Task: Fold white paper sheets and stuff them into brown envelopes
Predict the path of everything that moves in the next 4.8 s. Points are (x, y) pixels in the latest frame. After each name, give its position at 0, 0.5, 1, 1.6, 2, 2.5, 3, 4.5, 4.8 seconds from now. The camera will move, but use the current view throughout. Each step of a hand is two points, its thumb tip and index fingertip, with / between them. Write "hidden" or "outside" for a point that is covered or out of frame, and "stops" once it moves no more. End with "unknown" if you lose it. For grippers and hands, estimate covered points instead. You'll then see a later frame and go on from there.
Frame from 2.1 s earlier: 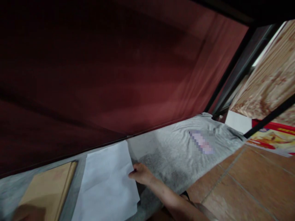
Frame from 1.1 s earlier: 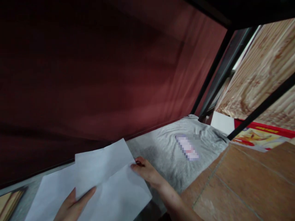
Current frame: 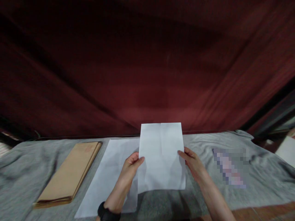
white paper sheet: (161, 156) (165, 161) (172, 175) (167, 165) (162, 171) (164, 171) (166, 169) (165, 162) (165, 162)
left hand: (146, 158)/(147, 156) (139, 163)/(144, 160) (146, 183)/(159, 176) (141, 178)/(160, 168) (136, 190)/(159, 183) (149, 191)/(156, 185) (156, 184)/(156, 182) (149, 161)/(149, 165) (149, 160)/(148, 163)
right hand: (178, 152)/(176, 150) (182, 160)/(183, 159) (190, 175)/(182, 169) (191, 174)/(179, 162) (191, 186)/(178, 180) (186, 183)/(181, 183) (188, 180)/(191, 188) (183, 161)/(183, 165) (182, 159)/(184, 162)

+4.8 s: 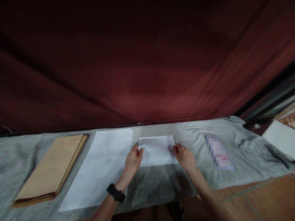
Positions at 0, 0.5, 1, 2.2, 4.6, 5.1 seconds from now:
left hand: (141, 150)/(140, 153) (141, 150)/(141, 151) (141, 149)/(140, 147) (152, 159)/(154, 153) unknown
right hand: (175, 148)/(176, 150) (171, 146)/(170, 142) (158, 154)/(159, 144) (169, 145)/(173, 138) (172, 145)/(173, 133) (176, 151)/(176, 138)

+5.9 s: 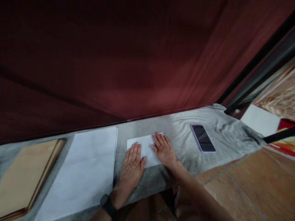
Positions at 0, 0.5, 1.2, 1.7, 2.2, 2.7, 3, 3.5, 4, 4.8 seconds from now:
left hand: (144, 159)/(140, 146) (143, 159)/(142, 146) (144, 161)/(140, 148) (145, 162)/(139, 148) (145, 161)/(139, 148) (144, 161)/(139, 148) (145, 162)/(141, 149) (144, 167)/(147, 155) (146, 167)/(148, 155) (143, 165)/(145, 154)
right hand: (152, 146)/(153, 136) (151, 147)/(152, 136) (155, 147)/(157, 137) (157, 145)/(158, 135) (154, 151)/(154, 141) (159, 148)/(158, 138) (159, 147)/(157, 138) (149, 155)/(146, 145) (159, 148)/(158, 138) (150, 156)/(148, 145)

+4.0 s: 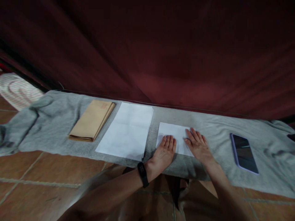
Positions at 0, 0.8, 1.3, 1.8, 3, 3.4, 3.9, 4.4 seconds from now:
white paper sheet: (176, 139) (177, 139) (175, 138) (175, 137) (176, 139) (173, 128) (192, 121) (175, 140)
left hand: (172, 150)/(176, 141) (169, 147)/(172, 139) (165, 140)/(164, 130) (160, 138)/(161, 125) (161, 142)/(163, 129) (163, 135)/(158, 121) (160, 125)/(154, 115) (166, 140)/(165, 138)
right hand: (186, 140)/(187, 131) (177, 143)/(177, 133) (184, 140)/(185, 131) (184, 140)/(185, 131) (193, 139)/(195, 131) (185, 142)/(182, 128) (203, 129)/(200, 126) (191, 132)/(195, 126)

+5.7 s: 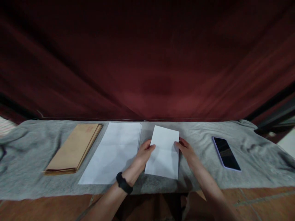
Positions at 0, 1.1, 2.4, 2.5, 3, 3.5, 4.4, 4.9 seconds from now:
left hand: (158, 146)/(157, 145) (158, 164)/(158, 169) (154, 147)/(153, 149) (154, 146)/(153, 149) (153, 146)/(153, 148) (153, 146)/(153, 143) (161, 153)/(157, 142) (159, 154)/(155, 142)
right hand: (176, 143)/(175, 138) (179, 163)/(178, 167) (177, 146)/(178, 146) (177, 145)/(178, 145) (164, 149)/(164, 141) (164, 150)/(165, 141) (172, 150)/(173, 140) (166, 150)/(166, 140)

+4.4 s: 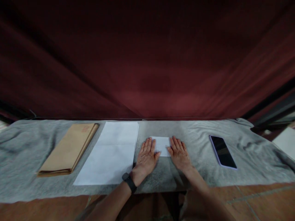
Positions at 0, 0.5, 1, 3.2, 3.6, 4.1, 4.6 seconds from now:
brown envelope: (69, 146) (69, 146) (69, 146) (56, 132) (122, 136) (137, 139) (139, 139)
left hand: (158, 153)/(155, 141) (156, 153)/(153, 141) (153, 155)/(152, 143) (50, 137)/(45, 140) (124, 142)/(119, 143) (139, 147)/(136, 145) (143, 149)/(140, 149)
right hand: (169, 149)/(170, 140) (164, 149)/(163, 139) (162, 151)/(161, 141) unknown

